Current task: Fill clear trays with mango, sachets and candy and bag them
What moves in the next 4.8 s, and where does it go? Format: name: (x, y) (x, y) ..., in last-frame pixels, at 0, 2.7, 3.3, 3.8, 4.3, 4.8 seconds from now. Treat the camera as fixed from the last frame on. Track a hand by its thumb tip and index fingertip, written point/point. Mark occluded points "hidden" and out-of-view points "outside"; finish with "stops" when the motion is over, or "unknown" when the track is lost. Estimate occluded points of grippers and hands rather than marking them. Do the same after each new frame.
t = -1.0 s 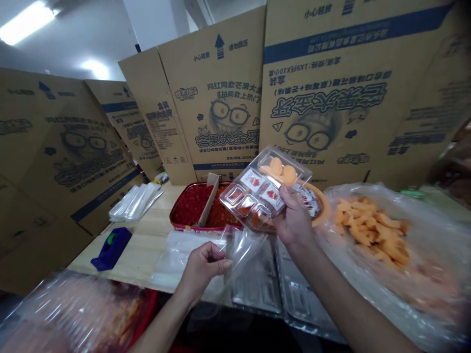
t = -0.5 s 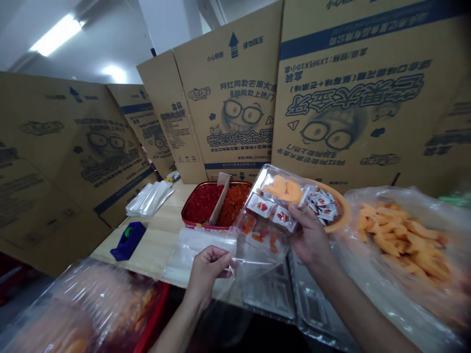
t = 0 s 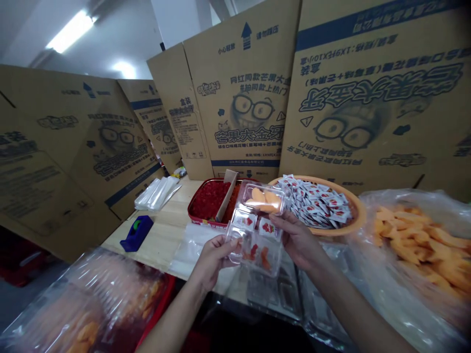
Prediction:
right hand: (271, 217)/(270, 211) (321, 248)/(311, 234) (321, 247)/(313, 242) (326, 248)/(318, 247) (333, 250)/(326, 249) (338, 248)/(330, 249)

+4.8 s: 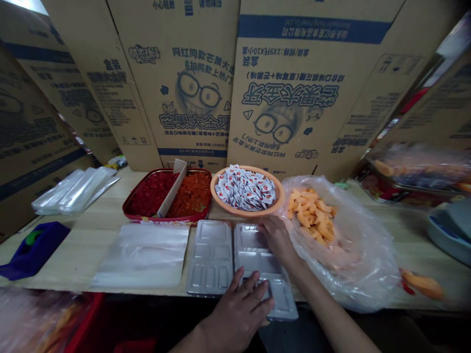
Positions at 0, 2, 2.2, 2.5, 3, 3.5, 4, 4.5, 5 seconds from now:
clear compartment tray: (263, 270) (220, 263) (223, 263) (214, 258) (182, 261) (143, 271) (120, 281) (113, 283) (102, 277)
orange mango slice: hidden hidden (226, 238) (223, 232) (186, 232) (145, 241) (108, 257) (102, 257) (90, 254)
orange mango slice: hidden hidden hidden hidden (290, 199) (134, 226) (131, 244) (126, 245) (104, 245)
left hand: (259, 319)/(274, 302) (224, 261)/(220, 240) (223, 262)/(220, 241) (213, 260)/(208, 239) (178, 264)/(174, 243) (146, 268)/(140, 253) (107, 286)/(109, 267) (98, 290)/(102, 268) (81, 287)/(88, 264)

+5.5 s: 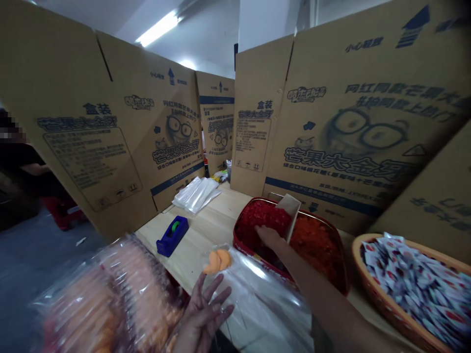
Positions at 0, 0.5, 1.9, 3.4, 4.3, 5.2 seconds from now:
clear compartment tray: (224, 293) (224, 279) (234, 283) (242, 265) (242, 266) (238, 268)
orange mango slice: (213, 263) (216, 252) (223, 253) (229, 240) (229, 241) (226, 243)
orange mango slice: (224, 259) (226, 248) (233, 252) (239, 238) (238, 239) (235, 242)
red gummy candy: hidden hidden (248, 306) (257, 282) stops
left hand: (215, 302)/(204, 272) (222, 283)/(211, 258) (228, 291)/(218, 261) (239, 272)/(226, 244) stops
right hand: (255, 236)/(257, 233) (254, 231)/(253, 232) (282, 234)/(276, 229) (257, 273)/(249, 266) (245, 282)/(240, 278) (273, 255)/(273, 260)

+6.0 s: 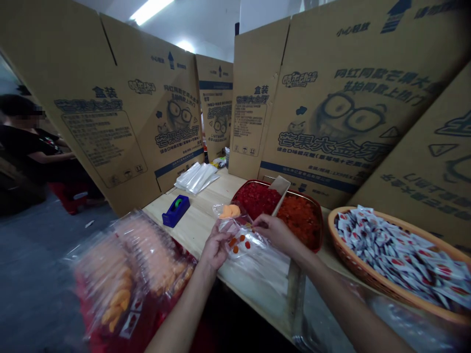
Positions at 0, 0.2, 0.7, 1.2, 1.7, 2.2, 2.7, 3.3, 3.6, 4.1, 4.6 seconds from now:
clear compartment tray: (235, 232) (234, 233) (236, 236) (240, 237) (241, 246) (251, 266) (295, 280) (328, 273) (323, 274) (319, 278) (300, 278)
orange mango slice: (227, 212) (226, 213) (228, 216) (232, 216) (233, 222) (244, 236) (285, 243) (313, 239) (309, 241) (307, 243) (290, 243)
orange mango slice: (235, 211) (234, 212) (236, 215) (240, 216) (242, 222) (255, 237) (298, 246) (326, 241) (323, 244) (321, 247) (303, 247)
red gummy candy: (247, 245) (246, 246) (246, 249) (250, 251) (251, 263) (258, 292) (305, 309) (343, 304) (338, 306) (332, 310) (309, 309)
orange gummy candy: (235, 249) (234, 250) (234, 254) (239, 255) (236, 266) (240, 291) (284, 302) (321, 299) (315, 299) (310, 303) (287, 304)
orange gummy candy: (233, 241) (231, 242) (231, 245) (235, 247) (233, 257) (240, 279) (283, 288) (316, 285) (311, 286) (306, 289) (285, 290)
orange gummy candy: (242, 237) (240, 238) (240, 241) (244, 243) (244, 253) (252, 277) (296, 289) (333, 286) (327, 286) (322, 291) (300, 290)
orange gummy candy: hidden (252, 236) (251, 239) (256, 242) (256, 253) (267, 280) (315, 298) (336, 295) (347, 293) (344, 299) (322, 300)
orange gummy candy: hidden hidden hidden hidden (260, 260) (270, 292) (320, 312) (360, 308) (354, 308) (350, 314) (326, 315)
white and red sachet: hidden hidden hidden hidden hidden hidden hidden (308, 260) (306, 261) (302, 264) (283, 264)
white and red sachet: hidden hidden hidden hidden hidden hidden hidden hidden hidden (347, 255) (311, 269)
left hand: (231, 236)/(223, 218) (229, 236)/(221, 218) (230, 238)/(222, 220) (235, 241)/(226, 221) (234, 249)/(228, 228) (239, 266)/(235, 241) (278, 276)/(272, 244) (317, 282)/(303, 244) (314, 284)/(299, 246) (309, 286)/(295, 246) (286, 285)/(276, 247)
right hand: (252, 230)/(250, 231) (269, 223)/(264, 225) (284, 236)/(288, 241) (260, 238)/(258, 238) (315, 260)/(312, 256) (354, 235)/(349, 234) (363, 235)/(361, 239) (319, 250)/(319, 252) (404, 256)/(388, 251) (348, 251)/(339, 252) (336, 262)/(323, 251)

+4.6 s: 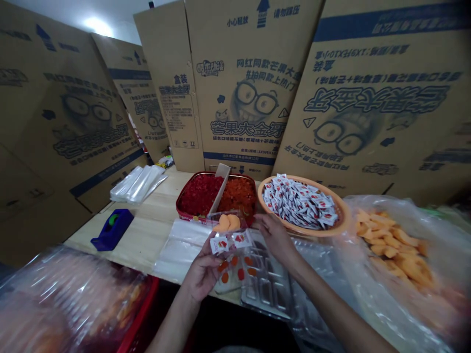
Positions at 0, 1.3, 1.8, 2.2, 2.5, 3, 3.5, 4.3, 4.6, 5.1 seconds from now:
clear compartment tray: (233, 251) (211, 265) (211, 267) (212, 276) (212, 275) (207, 266) (248, 246) (227, 253) (224, 259) (238, 243)
orange mango slice: (224, 224) (203, 238) (202, 239) (200, 238) (199, 237) (197, 235) (247, 216) (230, 221) (224, 223) (238, 214)
orange mango slice: (234, 223) (213, 237) (212, 238) (211, 237) (210, 236) (208, 234) (258, 220) (243, 225) (236, 227) (250, 219)
red gummy candy: (241, 274) (216, 294) (215, 297) (213, 297) (212, 297) (210, 298) (243, 274) (219, 287) (224, 281) (232, 273)
orange gummy candy: (224, 277) (199, 300) (199, 301) (197, 301) (195, 301) (193, 301) (227, 266) (203, 279) hidden hidden
orange gummy candy: (222, 267) (198, 286) (198, 286) (197, 286) (195, 286) (193, 286) (231, 254) (207, 267) hidden hidden
orange gummy candy: (234, 261) (210, 280) (210, 282) (209, 282) (207, 282) (205, 281) (244, 261) (222, 275) hidden hidden
orange gummy candy: (249, 261) (225, 279) (225, 281) (223, 281) (222, 281) (219, 281) (256, 268) (235, 281) hidden hidden
orange gummy candy: (252, 272) (227, 291) (227, 293) (226, 294) (224, 294) (222, 295) (256, 280) (233, 293) hidden hidden
white and red sachet: (219, 244) (197, 262) (198, 262) (200, 268) (199, 268) (193, 260) (238, 235) (218, 245) (214, 250) (228, 233)
white and red sachet: (241, 239) (219, 255) (219, 256) (217, 256) (216, 256) (214, 256) (258, 244) (238, 253) (235, 257) (247, 242)
clear plastic tray lid: (266, 279) (265, 271) (261, 292) (213, 278) (213, 277) (206, 268) (246, 248) (226, 255) (223, 261) (237, 245)
clear plastic bag: hidden hidden (182, 253) (182, 253) (182, 253) (182, 253) (195, 257) (193, 257) (191, 259) (200, 262)
left hand: (220, 263)/(215, 230) (193, 279)/(192, 247) (194, 282)/(195, 246) (183, 261)/(202, 250) (197, 278)/(196, 248) (193, 270)/(194, 243) (206, 246)/(205, 241) (194, 243)/(195, 247) (191, 248)/(191, 255) (195, 260)/(192, 267)
right hand: (258, 226)/(250, 220) (261, 231)/(261, 226) (245, 221)/(247, 233) (190, 219)/(199, 224) (187, 220)/(197, 221) (211, 245)/(209, 242) (257, 235)/(257, 230) (240, 245)/(241, 233) (236, 246)/(236, 238) (250, 232)/(251, 226)

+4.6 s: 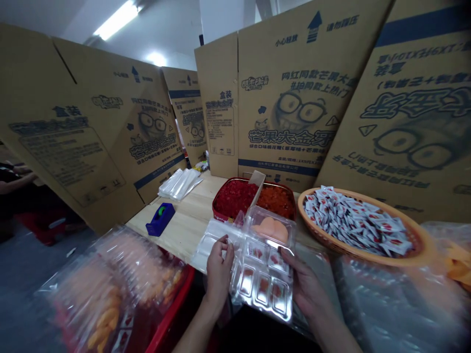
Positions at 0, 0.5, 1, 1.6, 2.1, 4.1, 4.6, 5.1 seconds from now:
clear compartment tray: (266, 262) (281, 249) (275, 203) (272, 216) (251, 235) (60, 337) (73, 319) hidden
orange mango slice: (266, 227) (280, 220) (292, 189) (281, 197) (250, 209) hidden hidden hidden
orange mango slice: (280, 232) (294, 226) (303, 197) (293, 205) (262, 212) hidden hidden hidden
white and red sachet: (255, 251) (269, 238) (267, 197) (262, 212) (239, 230) hidden hidden hidden
white and red sachet: (278, 262) (291, 250) (283, 214) (281, 224) (260, 235) hidden hidden hidden
clear plastic tray lid: (266, 263) (281, 250) (275, 203) (272, 216) (251, 235) (60, 337) (73, 319) hidden
clear plastic bag: (232, 255) (239, 260) (249, 267) (251, 262) (249, 265) (60, 341) (71, 323) hidden
left hand: (232, 245)/(231, 251) (236, 257)/(231, 264) (242, 265)/(238, 268) (233, 256)/(233, 260) (234, 249)/(239, 250) outside unknown
right hand: (280, 251)/(279, 244) (294, 240)/(295, 234) (291, 207)/(295, 203) (283, 218)/(286, 209) (263, 227)/(263, 219) unknown

